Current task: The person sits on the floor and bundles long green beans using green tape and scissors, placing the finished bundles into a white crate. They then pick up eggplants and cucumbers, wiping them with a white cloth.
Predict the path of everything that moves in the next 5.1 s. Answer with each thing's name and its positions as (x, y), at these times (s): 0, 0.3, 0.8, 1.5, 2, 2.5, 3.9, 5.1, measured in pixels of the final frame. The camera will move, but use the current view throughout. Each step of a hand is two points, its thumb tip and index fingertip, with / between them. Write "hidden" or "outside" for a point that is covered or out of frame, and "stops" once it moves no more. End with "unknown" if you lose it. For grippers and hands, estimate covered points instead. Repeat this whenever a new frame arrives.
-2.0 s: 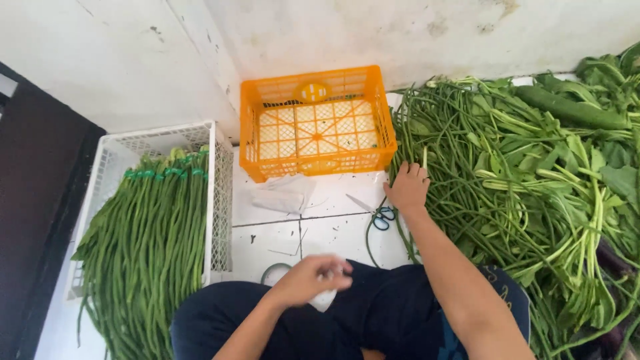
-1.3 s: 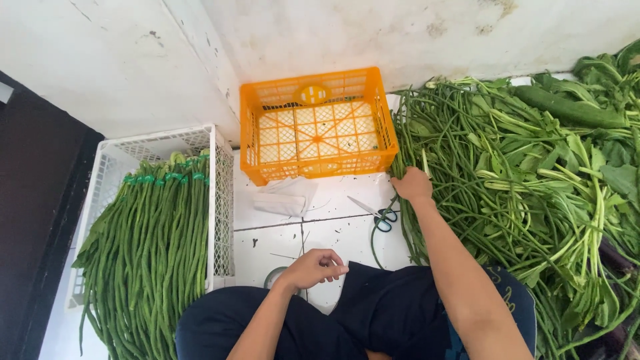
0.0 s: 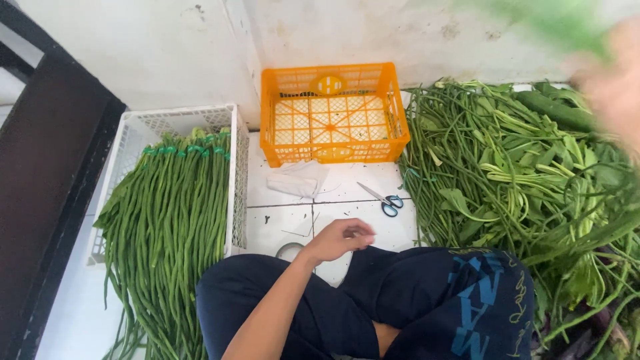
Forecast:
bunch of long green beans: (590, 45) (390, 230) (393, 219) (415, 198) (369, 223) (355, 225) (348, 239) (362, 256)
left hand: (372, 240)/(372, 232) (345, 191)/(357, 198) (287, 181)/(298, 202) (288, 179)/(302, 198) (304, 179)/(315, 202) (323, 181)/(340, 195) (345, 199)/(352, 208) (379, 225)/(376, 224)
right hand: (536, 79)/(564, 74) (371, 231)/(376, 220) (465, 228)/(464, 220) (567, 165)/(575, 157) (511, 205)/(521, 157) (359, 218)/(353, 218) (383, 188)/(387, 179) (369, 212)/(372, 198)

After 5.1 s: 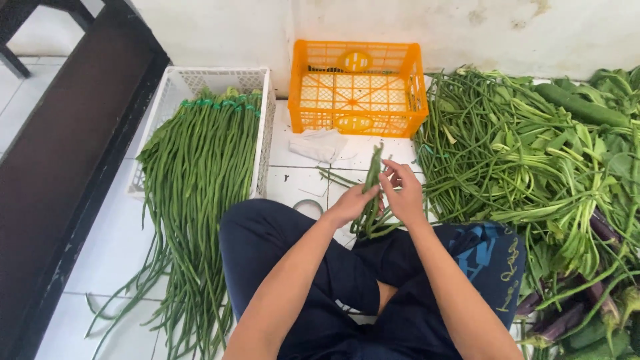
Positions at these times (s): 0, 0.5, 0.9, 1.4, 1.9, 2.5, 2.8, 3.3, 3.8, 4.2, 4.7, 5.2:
bunch of long green beans: (368, 215) (366, 205) (364, 206) (365, 208) (366, 210) (364, 210) (358, 209) (356, 210) (353, 207) (350, 206) (346, 205) (344, 206)
left hand: (387, 186)/(383, 190) (375, 187)/(379, 191) (374, 188)/(378, 191) (375, 185)/(377, 189) (368, 199)/(359, 213) (364, 209)/(357, 203) (349, 163)/(358, 164) (354, 166)/(361, 174) (356, 161)/(360, 174) (357, 166)/(360, 168) (341, 152)/(352, 167) (340, 153)/(353, 176)
right hand: (378, 178)/(382, 165) (370, 162)/(370, 155) (354, 156)/(351, 147) (367, 166)/(378, 172) (368, 182)/(357, 184) (354, 187)/(351, 189) (347, 190)/(344, 192) (348, 186)/(343, 188) (352, 186)/(343, 183) (376, 157)/(364, 157) (344, 163)/(346, 173) (348, 157)/(351, 153)

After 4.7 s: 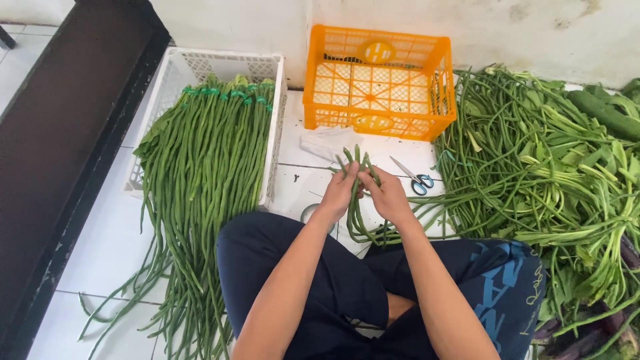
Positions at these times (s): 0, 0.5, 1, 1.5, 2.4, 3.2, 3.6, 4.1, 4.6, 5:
bunch of long green beans: (358, 218) (357, 219) (355, 221) (357, 225) (402, 201) (376, 216) (365, 218) (353, 209) (351, 206) (353, 213)
left hand: (356, 160)/(367, 176) (355, 161)/(368, 187) (372, 176)/(368, 194) (376, 179)/(370, 195) (312, 149)/(312, 162) (332, 152)/(337, 161) (356, 161)/(355, 165) (362, 161)/(366, 164) (328, 143)/(331, 162) (330, 148)/(334, 163)
right hand: (359, 173)/(360, 183) (364, 166)/(367, 162) (357, 180)/(366, 143) (359, 194)/(369, 157) (496, 230)/(500, 222) unknown

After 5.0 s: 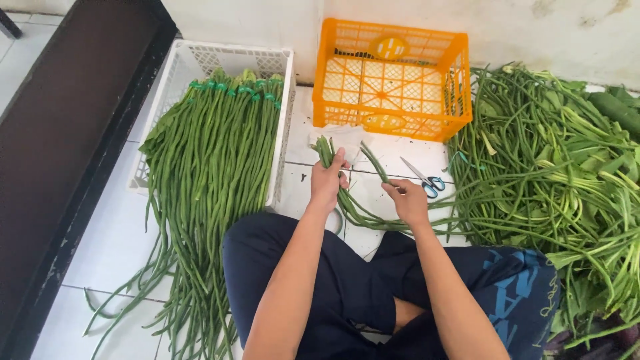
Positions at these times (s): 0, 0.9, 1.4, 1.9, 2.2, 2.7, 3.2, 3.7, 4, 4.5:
bunch of long green beans: (362, 215) (369, 206) (386, 191) (409, 197) (382, 221) (369, 226) (365, 231) (363, 237) (360, 234) (365, 230)
left hand: (340, 148)/(344, 164) (332, 145)/(336, 164) (276, 140)/(291, 157) (275, 144)/(288, 156) (299, 143)/(307, 157) (327, 143)/(332, 162) (356, 154)/(354, 169) (362, 158)/(373, 166) (363, 161)/(372, 158) (391, 192)/(402, 190)
right hand: (382, 187)/(387, 184) (370, 214)/(376, 199) (464, 219)/(456, 202) (589, 220)/(588, 213) (558, 224)/(568, 200) (461, 169)/(472, 156) (484, 163)/(473, 166) (406, 228)/(397, 214) (488, 203)/(472, 201) (486, 145)/(478, 133)

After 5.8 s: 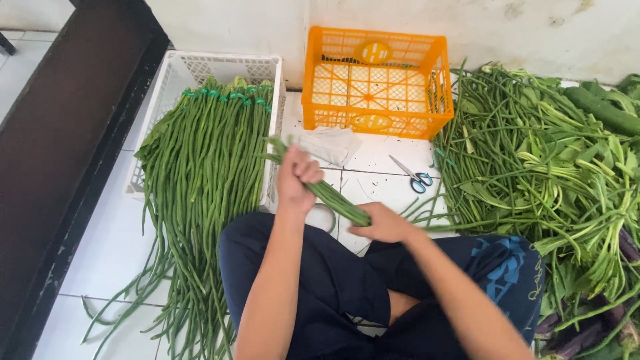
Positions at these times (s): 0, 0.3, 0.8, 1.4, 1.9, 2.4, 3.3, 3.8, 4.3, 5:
bunch of long green beans: (350, 210) (376, 195) (425, 205) (378, 223) (377, 223) (379, 231) (381, 238) (379, 237) (374, 234) (381, 198)
left hand: (291, 145)/(291, 171) (260, 144)/(265, 161) (324, 156)/(322, 174) (374, 177)/(364, 190) (379, 180)/(370, 187) (385, 210)/(370, 211) (384, 211)/(370, 213) (387, 204)/(379, 206) (378, 191)/(370, 198) (325, 145)/(323, 161)
right hand: (353, 231)/(364, 230) (455, 216)/(450, 208) (582, 205)/(591, 184) (367, 170)/(359, 178) (377, 161)/(367, 152) (356, 181)/(348, 158) (350, 182)/(339, 183) (356, 172)/(338, 144) (354, 164)/(338, 139) (330, 224)/(340, 222)

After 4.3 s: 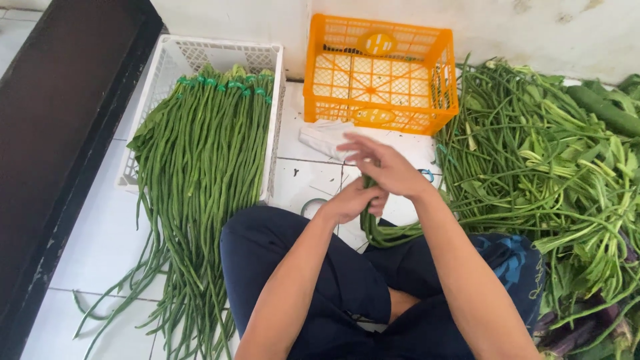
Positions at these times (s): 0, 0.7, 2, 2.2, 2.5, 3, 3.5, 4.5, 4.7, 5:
bunch of long green beans: (382, 234) (389, 197) (476, 160) (475, 171) (440, 202) (422, 204) (418, 200) (447, 212) stops
roll of green tape: (316, 211) (332, 215) (343, 230) (343, 230) (343, 230) (343, 230) (341, 223) (393, 213) (394, 211) (399, 212)
left hand: (386, 189)/(378, 196) (332, 138)/(330, 155) (365, 141)/(365, 160) (373, 156)/(378, 161) (370, 168)/(376, 173) (365, 172)/(353, 187) (348, 234)/(347, 236) (374, 224)/(375, 212) (373, 224)/(374, 212) (370, 224)/(372, 218)
right hand: (363, 160)/(347, 133) (332, 219)/(342, 217) (589, 145)/(602, 139) (564, 171)/(568, 154) (392, 200)/(397, 183) (363, 191)/(370, 190) (357, 193)/(367, 175) (377, 219)/(385, 197) (379, 219)/(383, 203) (379, 221)/(393, 197)

